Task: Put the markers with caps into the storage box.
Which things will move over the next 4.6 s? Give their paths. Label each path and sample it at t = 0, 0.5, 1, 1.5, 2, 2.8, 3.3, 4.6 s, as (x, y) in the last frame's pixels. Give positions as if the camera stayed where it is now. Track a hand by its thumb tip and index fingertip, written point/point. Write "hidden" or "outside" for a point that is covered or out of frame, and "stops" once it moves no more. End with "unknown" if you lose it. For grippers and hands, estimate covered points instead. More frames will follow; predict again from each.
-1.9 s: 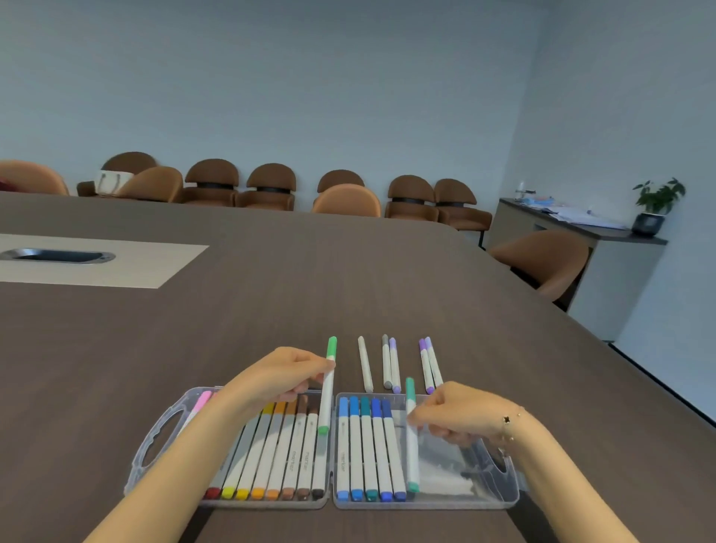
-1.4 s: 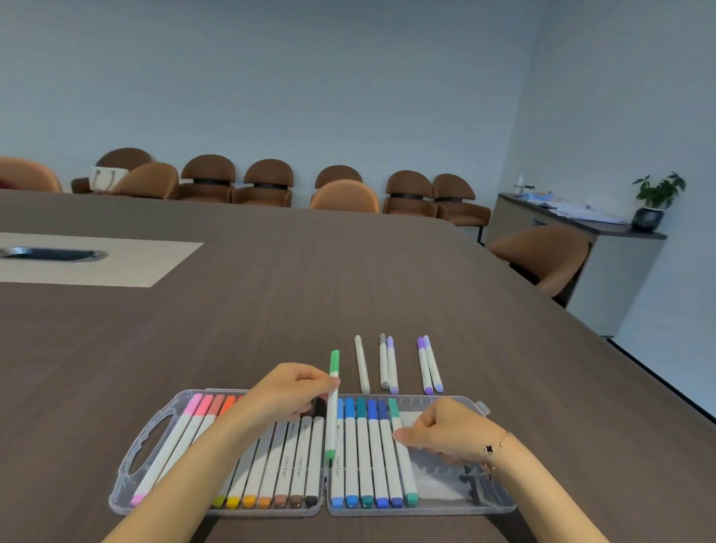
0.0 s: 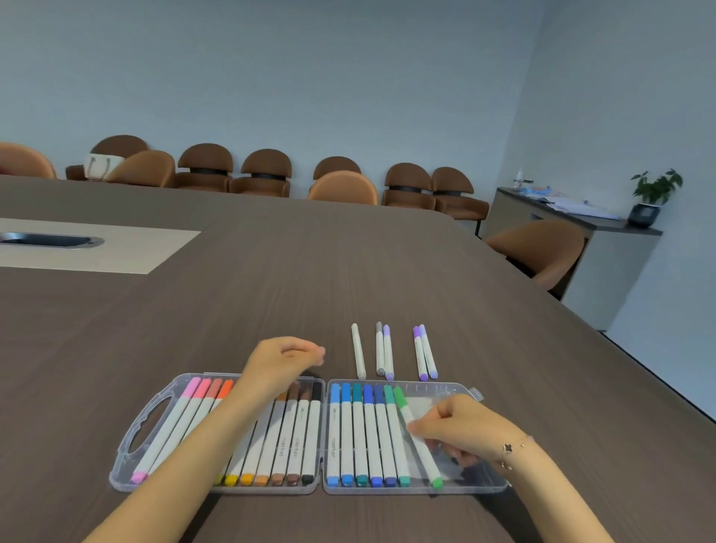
pale lavender-capped marker: (428, 352) (428, 352) (428, 352) (428, 352) (426, 349) (418, 425) (422, 437) (420, 436)
lilac-capped marker: (388, 352) (388, 352) (388, 352) (388, 352) (389, 351) (374, 327) (395, 374) (426, 411)
left hand: (325, 347)/(326, 350) (307, 345)/(311, 346) (304, 345)/(308, 345) (310, 348)/(315, 347) (389, 336)/(385, 341) (378, 334)/(382, 330) (389, 372)/(400, 370) (414, 390)/(433, 379)
right hand: (408, 424)/(427, 443) (402, 411)/(422, 437) (400, 417)/(420, 430) (433, 330)/(443, 347) (418, 344)/(432, 349) (417, 419)/(428, 430) (417, 418)/(434, 439) (421, 402)/(432, 427)

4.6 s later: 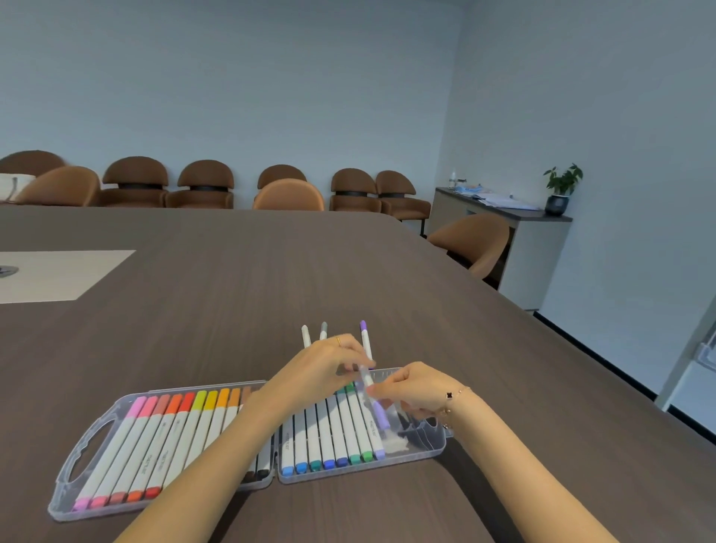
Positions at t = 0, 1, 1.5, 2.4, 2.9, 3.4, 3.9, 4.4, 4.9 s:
lilac-capped marker: (371, 394) (378, 376) (379, 409) (380, 416) stops
purple-capped marker: (367, 344) (340, 323) (291, 334) (325, 358) (349, 361) (371, 367) (385, 400) (390, 415) (389, 414)
left hand: (360, 377)/(377, 365) (343, 313)/(337, 325) (294, 325)/(292, 333) (331, 348)/(330, 355) (355, 351)/(354, 356) (360, 351)/(360, 359) (292, 342)/(290, 343) (318, 340)/(304, 346) (316, 352)/(306, 349)
right hand: (366, 386)/(378, 408) (378, 382)/(381, 391) (376, 392)/(361, 383) (375, 404)/(365, 384) (367, 367)/(360, 373) (369, 367)/(370, 374) (382, 395)/(398, 408) (387, 406)/(407, 416) (387, 412)/(409, 418)

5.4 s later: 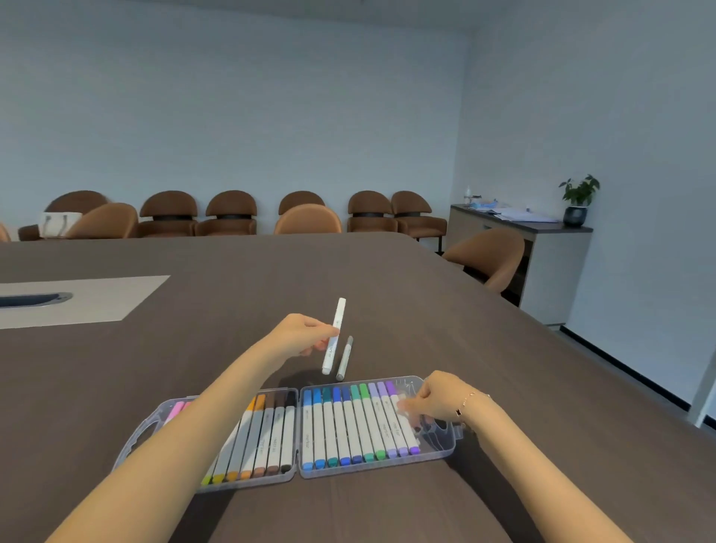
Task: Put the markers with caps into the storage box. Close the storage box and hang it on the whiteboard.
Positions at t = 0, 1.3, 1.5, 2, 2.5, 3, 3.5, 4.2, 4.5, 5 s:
teal-capped marker: (361, 423) (361, 423) (361, 423) (361, 423) (361, 423) (361, 423) (361, 423) (360, 418) (359, 405) (340, 380)
green-capped marker: (373, 422) (373, 422) (373, 422) (373, 422) (373, 422) (373, 422) (373, 422) (370, 416) (369, 403) (350, 376)
pale lavender-capped marker: (383, 421) (383, 421) (383, 421) (383, 421) (383, 421) (383, 421) (383, 421) (381, 414) (378, 401) (358, 370)
lilac-capped marker: (393, 419) (393, 419) (393, 419) (393, 419) (393, 419) (393, 419) (393, 419) (390, 412) (387, 399) (366, 365)
purple-capped marker: (403, 418) (402, 419) (402, 419) (402, 419) (402, 419) (402, 419) (402, 419) (399, 412) (397, 397) (376, 359)
white-capped marker: (333, 336) (410, 402) (410, 410) (412, 414) (412, 419) (412, 419) (412, 419) (409, 409) (406, 396) (385, 354)
gray-capped marker: (345, 358) (345, 358) (358, 348) (366, 351) (389, 330) (416, 397) (409, 414) (390, 420) (381, 404) (351, 357)
clear plastic marker storage box: (299, 432) (299, 432) (299, 432) (299, 432) (299, 432) (299, 432) (299, 432) (299, 430) (302, 415) (288, 401)
left hand: (339, 327)/(335, 335) (334, 357)/(330, 360) (351, 347)/(340, 361) (363, 358)/(352, 359) (386, 337)/(383, 342) (342, 360)/(341, 367) (224, 365)/(231, 367) (171, 401)/(144, 429) (162, 384)/(163, 413) (208, 314)/(211, 316)
right hand: (396, 398)/(417, 417) (397, 383)/(413, 398) (392, 388)/(407, 399) (398, 388)/(415, 396) (410, 335)/(404, 336) (408, 371)/(415, 388) (411, 406)/(408, 394) (407, 399)/(401, 395) (411, 372)/(409, 365) (410, 318)/(394, 329)

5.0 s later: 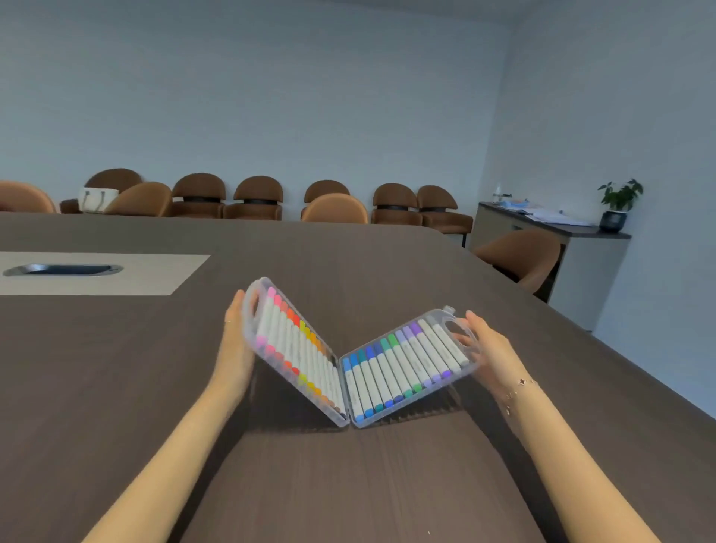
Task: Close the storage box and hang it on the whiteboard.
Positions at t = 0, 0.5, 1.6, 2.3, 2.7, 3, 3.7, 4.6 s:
clear plastic marker storage box: (347, 383) (351, 354) (351, 319) (379, 324) outside outside outside outside
left hand: (275, 294)/(273, 296) (349, 286)/(345, 259) (324, 269)/(327, 256) (356, 328)/(346, 279) outside/(704, 332) outside outside outside
right hand: (466, 313)/(446, 322) (362, 301)/(359, 273) (377, 275)/(380, 261) (406, 346)/(424, 300) outside outside outside outside

